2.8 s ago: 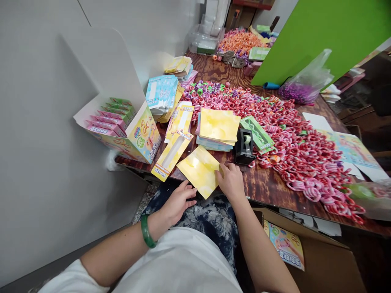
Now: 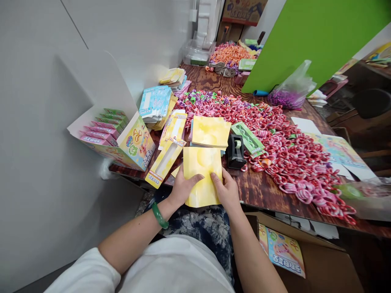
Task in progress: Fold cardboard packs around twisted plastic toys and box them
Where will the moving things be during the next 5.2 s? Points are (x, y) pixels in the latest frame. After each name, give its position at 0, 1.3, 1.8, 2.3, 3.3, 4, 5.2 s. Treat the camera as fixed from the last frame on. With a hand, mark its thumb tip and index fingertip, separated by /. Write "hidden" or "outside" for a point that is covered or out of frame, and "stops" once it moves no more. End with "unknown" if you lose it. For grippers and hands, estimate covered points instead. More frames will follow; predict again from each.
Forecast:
yellow cardboard insert sheet: (202, 176) (196, 187) (192, 190) (188, 185) (197, 195) (192, 189) (188, 207)
yellow cardboard pack with window: (165, 161) (165, 161) (165, 161) (165, 161) (170, 158) (169, 152) (182, 167)
left hand: (203, 173)/(193, 161) (203, 181)/(208, 181) (207, 180)/(206, 186) (202, 174)/(198, 179) (172, 153)/(175, 151) (178, 151)/(168, 146) (166, 148)/(190, 152)
right hand: (212, 174)/(212, 167) (198, 187)/(191, 178) (192, 193)/(185, 187) (185, 195)/(187, 199) (195, 209)/(193, 209) (197, 206)/(196, 206) (187, 199)/(184, 193)

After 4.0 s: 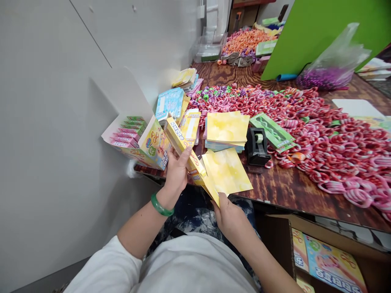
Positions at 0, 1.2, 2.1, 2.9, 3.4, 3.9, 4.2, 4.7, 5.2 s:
yellow cardboard insert sheet: (209, 186) (205, 202) (200, 166) (211, 168) (208, 162) stops
yellow cardboard pack with window: (184, 150) (198, 164) (206, 171) stops
orange and white twisted plastic toy: (298, 156) (298, 156) (298, 156) (305, 153) (305, 148) (225, 169) (222, 173) (214, 169) (213, 170)
left hand: (192, 148)/(182, 144) (181, 146)/(205, 149) (188, 157)/(213, 155) (209, 163)/(200, 153) (199, 160)/(197, 157) (225, 175)/(221, 170) (213, 177)/(211, 173) (198, 171)/(203, 171) (199, 174)/(201, 173)
right hand: (216, 203)/(215, 203) (204, 195)/(201, 189) (209, 191)/(203, 194) (307, 158)/(298, 158) (296, 150)/(298, 153) (223, 174)/(223, 175) (224, 175)/(227, 179) (223, 174)/(231, 177) (239, 166)/(241, 163)

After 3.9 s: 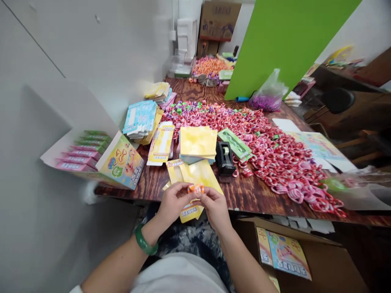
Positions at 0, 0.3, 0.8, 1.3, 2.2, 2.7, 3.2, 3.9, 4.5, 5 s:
yellow cardboard insert sheet: (183, 177) (183, 177) (183, 177) (183, 177) (183, 177) (183, 177) (183, 177) (182, 187) (177, 177) (179, 174)
yellow cardboard pack with window: (184, 186) (184, 186) (184, 186) (184, 186) (184, 186) (184, 186) (184, 186) (183, 189) (177, 180) (186, 182)
orange and white twisted plastic toy: (196, 189) (192, 194) (183, 191) (183, 193) (191, 192) (184, 196) (192, 203) (195, 192) (203, 227) (208, 215)
left hand: (198, 193)/(194, 187) (187, 195)/(185, 191) (172, 189)/(177, 188) (172, 194)/(175, 192) (176, 189)/(178, 190) (172, 185)/(175, 189) (185, 205)/(180, 193) (180, 189)/(172, 183) (169, 180)/(177, 175) (180, 177)/(179, 174)
right hand: (196, 192)/(196, 192) (197, 193)/(200, 196) (195, 192)/(204, 194) (210, 182)/(212, 178) (215, 184)/(215, 179) (189, 210)/(191, 187) (195, 203)/(192, 200) (202, 198)/(200, 194) (219, 241)/(210, 221) (211, 223)/(211, 198)

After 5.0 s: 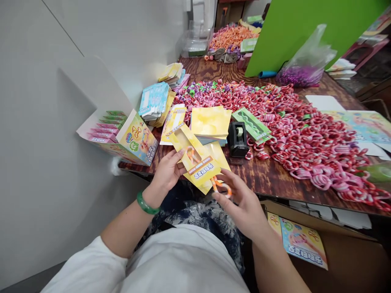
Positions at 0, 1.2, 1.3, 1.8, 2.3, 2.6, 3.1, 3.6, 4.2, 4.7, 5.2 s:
yellow cardboard insert sheet: (186, 146) (186, 155) hidden hidden hidden hidden hidden hidden hidden hidden hidden
yellow cardboard pack with window: (193, 156) (195, 165) (198, 158) (176, 154) (170, 155) (170, 153) (169, 160) (166, 164) (171, 164) (168, 162) (167, 163)
orange and white twisted plastic toy: (207, 172) (193, 158) (200, 159) (175, 151) (170, 155) (169, 154) hidden hidden hidden hidden hidden
left hand: (187, 151)/(187, 150) (179, 153)/(186, 161) (171, 153)/(176, 155) (170, 154)/(171, 148) (165, 162)/(164, 161) (163, 160)/(161, 158) (165, 168)/(171, 154) (160, 165)/(169, 164) (163, 169)/(167, 167) (161, 164)/(168, 163) (156, 163)/(171, 159)
right hand: (215, 190)/(217, 171) (203, 179)/(200, 166) (203, 165)/(203, 155) (187, 159)/(184, 151) (182, 158)/(177, 156) (182, 158)/(176, 146) (175, 165)/(170, 159) (173, 167)/(167, 166) (177, 165)/(175, 166) (174, 167)/(169, 167) (177, 165)/(169, 168)

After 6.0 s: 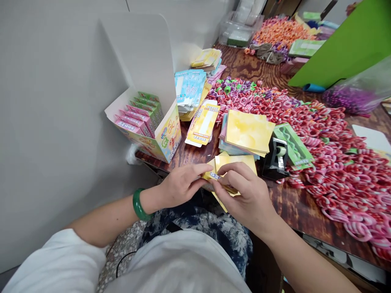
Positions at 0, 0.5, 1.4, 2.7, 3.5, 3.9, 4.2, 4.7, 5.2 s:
yellow cardboard pack with window: (214, 178) (212, 175) (217, 169) (226, 168) (216, 167) (216, 171) (221, 177) (226, 178) (219, 183)
left hand: (204, 179)/(214, 167) (210, 180)/(216, 163) (228, 179)/(207, 150) (224, 173)/(225, 164) (217, 171)/(212, 159) (216, 177)/(219, 163) (218, 182)/(224, 169) (216, 186)/(222, 171) (207, 166)/(208, 161)
right hand: (217, 178)/(221, 190) (214, 171)/(219, 184) (218, 173)/(213, 167) (290, 167)/(287, 170) (284, 175)/(280, 180) (277, 179)/(286, 188) (285, 203)/(275, 207) (231, 182)/(231, 187) (232, 209)/(223, 208)

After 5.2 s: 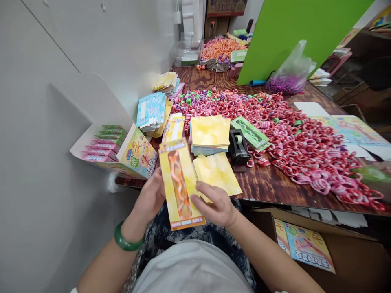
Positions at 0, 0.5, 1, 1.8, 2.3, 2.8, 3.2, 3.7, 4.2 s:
yellow cardboard insert sheet: (180, 184) (183, 180) (183, 179) (185, 182) (186, 181) (188, 181) hidden hidden hidden
yellow cardboard pack with window: (180, 184) (182, 176) (182, 175) (185, 178) (192, 181) (188, 180) (193, 193) (186, 183) (186, 178)
orange and white twisted plastic toy: (180, 184) (183, 181) (183, 180) (185, 183) (189, 188) (188, 182) (199, 194) hidden hidden
left hand: (162, 172)/(172, 168) (186, 181)/(181, 170) (187, 180)/(180, 170) (188, 182)/(184, 170) (191, 187)/(190, 172) (188, 179)/(185, 167) (186, 193)/(191, 179) (187, 193)/(182, 162) (187, 186)/(183, 162)
right hand: (196, 202)/(186, 204) (250, 153)/(251, 155) (247, 149)/(250, 153) (239, 172)/(240, 176) (210, 179)/(216, 180) (196, 180)/(199, 175) (218, 172)/(218, 174) (244, 147)/(249, 152) (243, 157)/(246, 162)

